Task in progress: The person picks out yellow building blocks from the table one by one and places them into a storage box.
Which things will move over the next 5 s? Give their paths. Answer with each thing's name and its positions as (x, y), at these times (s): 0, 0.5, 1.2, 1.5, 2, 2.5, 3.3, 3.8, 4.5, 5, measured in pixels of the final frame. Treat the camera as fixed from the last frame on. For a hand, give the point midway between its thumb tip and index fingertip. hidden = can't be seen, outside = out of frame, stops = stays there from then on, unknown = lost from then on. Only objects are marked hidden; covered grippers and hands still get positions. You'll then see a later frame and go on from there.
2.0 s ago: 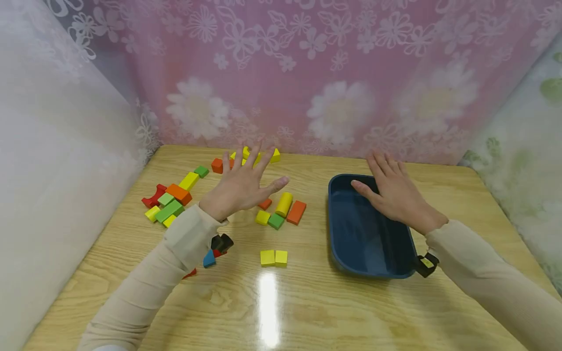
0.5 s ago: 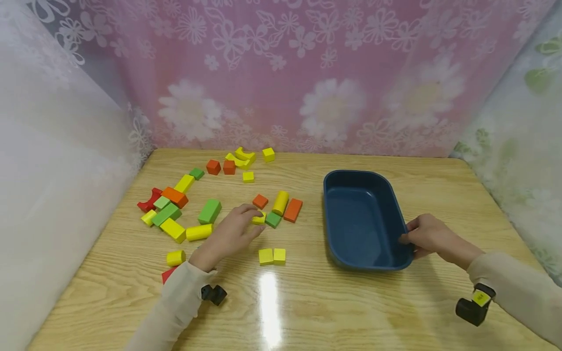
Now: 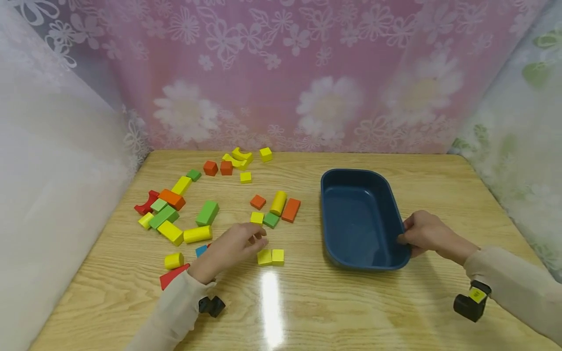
flat yellow square block: (264, 257) (265, 257) (313, 184) (341, 180) (354, 203) (352, 206) stops
left hand: (274, 240) (272, 258) (319, 187) (344, 183) (358, 201) (357, 204) (266, 151) (251, 162) (251, 169) (250, 169)

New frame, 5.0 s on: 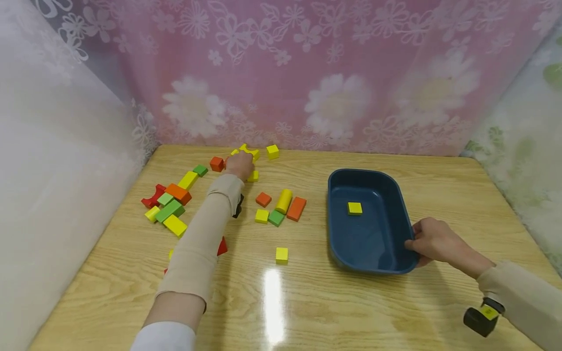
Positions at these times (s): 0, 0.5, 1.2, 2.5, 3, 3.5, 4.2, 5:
yellow curved block: (237, 153) (243, 158) (240, 160) (344, 192) (355, 214) (363, 233) (357, 228) (352, 228)
left hand: (257, 166) (258, 173) (259, 174) (353, 215) (358, 230) (362, 239) (360, 243) (335, 176)

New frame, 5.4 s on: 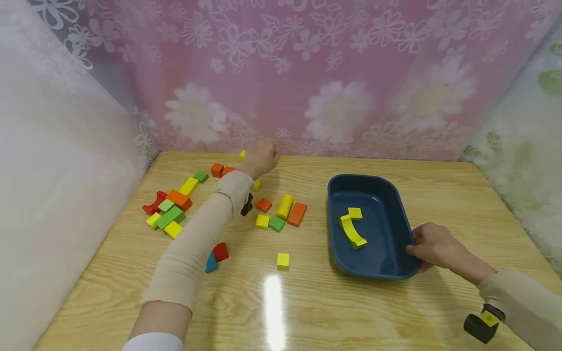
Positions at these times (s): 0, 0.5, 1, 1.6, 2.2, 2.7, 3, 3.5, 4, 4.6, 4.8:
yellow arch block: (243, 155) (243, 155) (256, 158) (256, 158) (262, 154) (289, 147) (322, 148) (372, 178) (388, 214) (386, 229) (384, 231)
left hand: (282, 157) (261, 155) (261, 161) (263, 164) (270, 160) (297, 157) (330, 159) (376, 191) (390, 228) (387, 239) (385, 243)

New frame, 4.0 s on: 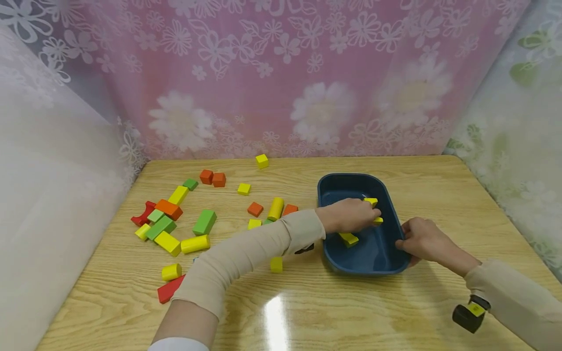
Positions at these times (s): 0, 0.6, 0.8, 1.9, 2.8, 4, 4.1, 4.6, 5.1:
yellow arch block: (374, 211) (374, 226) (371, 227) stops
yellow cube: (262, 161) (262, 161) (262, 161) (262, 161) (265, 164) (296, 156) (305, 156) (325, 162) (335, 174)
left hand: (378, 224) (375, 235) (374, 239) (323, 160) (275, 161) (306, 158) (315, 158) (335, 163) (346, 175)

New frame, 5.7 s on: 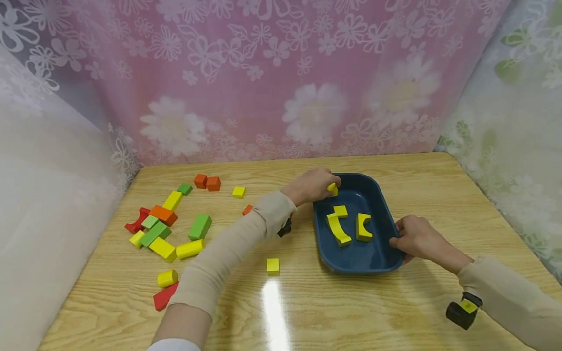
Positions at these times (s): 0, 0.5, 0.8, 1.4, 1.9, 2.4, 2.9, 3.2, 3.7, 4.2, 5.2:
long yellow rectangular block: (172, 200) (172, 200) (172, 200) (172, 200) (172, 200) (172, 200) (172, 200) (172, 201) (171, 202) (184, 191) (321, 171)
left hand: (342, 191) (342, 200) (342, 199) (330, 176) (268, 161) (208, 166) (185, 188) (181, 195) (181, 199) (196, 185) (328, 175)

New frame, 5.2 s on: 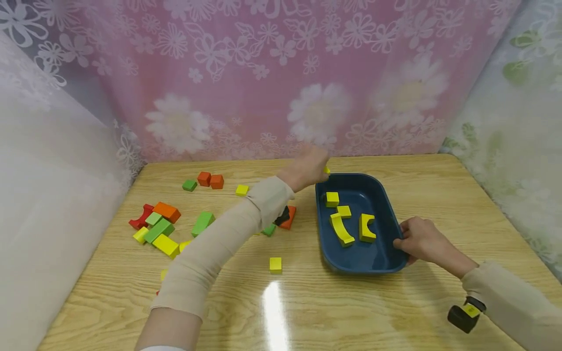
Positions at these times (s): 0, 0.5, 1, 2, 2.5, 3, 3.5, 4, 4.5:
long yellow rectangular block: (326, 171) hidden hidden hidden (357, 201) stops
yellow cube: (276, 265) (276, 265) (276, 265) (276, 265) (276, 265) (277, 263) (282, 263) (294, 244) (322, 218)
left hand: (332, 176) (380, 199) (377, 203) (376, 201) (339, 218) (282, 267) (282, 261) (297, 246) (326, 224)

